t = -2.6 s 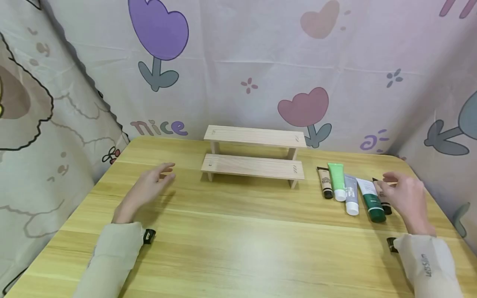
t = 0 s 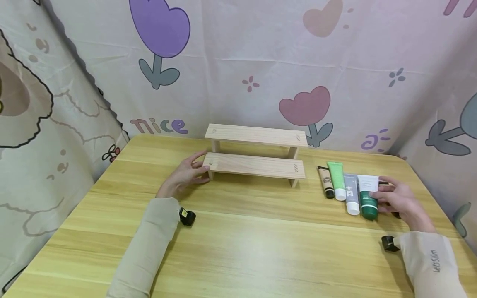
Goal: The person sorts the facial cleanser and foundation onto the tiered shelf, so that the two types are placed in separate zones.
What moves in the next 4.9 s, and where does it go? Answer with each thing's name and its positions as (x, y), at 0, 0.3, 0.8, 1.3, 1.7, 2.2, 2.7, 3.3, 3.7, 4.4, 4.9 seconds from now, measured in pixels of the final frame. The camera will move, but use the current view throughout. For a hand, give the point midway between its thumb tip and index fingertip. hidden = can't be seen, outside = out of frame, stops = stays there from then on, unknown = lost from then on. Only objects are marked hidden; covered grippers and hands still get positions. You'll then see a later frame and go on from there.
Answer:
white and dark green cleanser tube: (371, 188) (370, 185) (361, 169) (346, 154) (334, 144) (316, 136) (296, 123) (266, 114) (249, 113) (230, 111) (229, 111)

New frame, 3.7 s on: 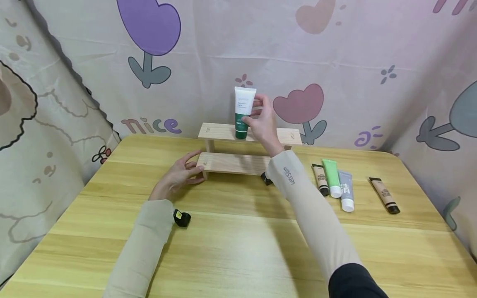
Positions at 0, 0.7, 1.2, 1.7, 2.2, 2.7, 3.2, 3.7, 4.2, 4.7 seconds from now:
white and dark green cleanser tube: (243, 112) (223, 110) stops
right hand: (243, 106) (221, 106) (222, 107) (269, 109) (308, 115) (329, 129) (342, 144) (351, 166) (350, 180) (347, 183)

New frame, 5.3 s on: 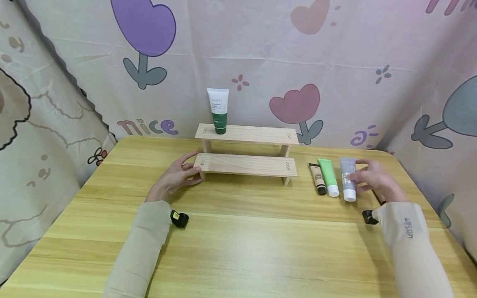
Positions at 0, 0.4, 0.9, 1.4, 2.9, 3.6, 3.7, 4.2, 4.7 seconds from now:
lavender-gray cleanser tube: (349, 180) (339, 160) (317, 134) (301, 120) (251, 110) stops
right hand: (352, 170) (341, 150) (319, 126) (303, 114) (248, 108) (266, 111) (272, 111) (294, 120) (318, 135)

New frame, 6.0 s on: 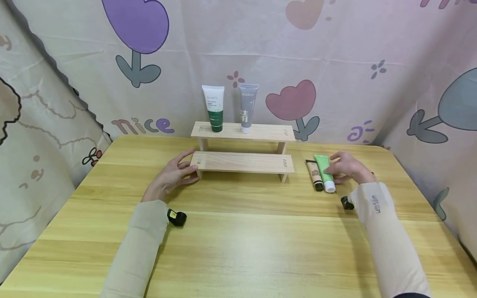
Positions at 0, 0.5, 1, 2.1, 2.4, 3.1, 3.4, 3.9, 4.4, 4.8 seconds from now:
light green cleanser tube: (325, 173) (324, 173) (328, 168) (323, 148) (319, 137) (306, 118) (300, 112) (289, 109) (277, 109) (276, 110)
right hand: (326, 166) (325, 166) (329, 161) (324, 140) (319, 129) (307, 112) (301, 107) (287, 106) (275, 107) (273, 110)

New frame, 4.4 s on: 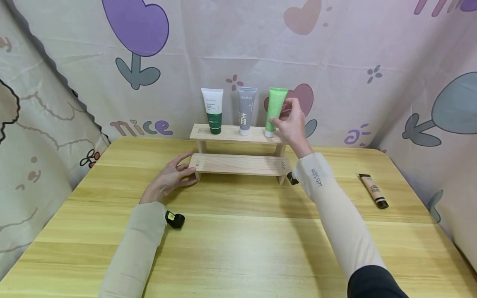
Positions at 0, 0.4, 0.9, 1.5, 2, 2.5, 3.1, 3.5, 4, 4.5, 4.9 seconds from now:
right hand: (273, 110) (271, 113) (287, 116) (305, 133) (313, 153) (314, 162) (308, 170) (308, 171) (307, 171) (310, 165) (310, 159)

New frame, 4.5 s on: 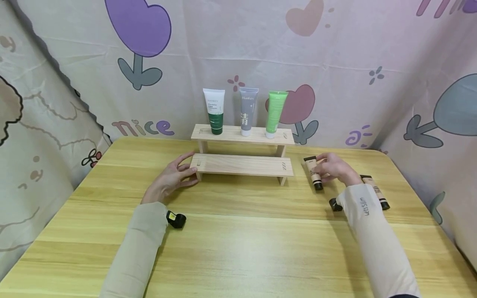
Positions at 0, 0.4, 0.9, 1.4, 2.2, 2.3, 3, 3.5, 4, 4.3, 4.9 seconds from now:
beige foundation tube with black cap: (314, 173) (313, 168) (305, 162) (303, 162) (256, 150) (251, 148) (224, 146) (213, 149) stops
right hand: (312, 166) (311, 160) (303, 153) (299, 153) (254, 146) (248, 145) (220, 144) (206, 145) (214, 148) (229, 147) (267, 146)

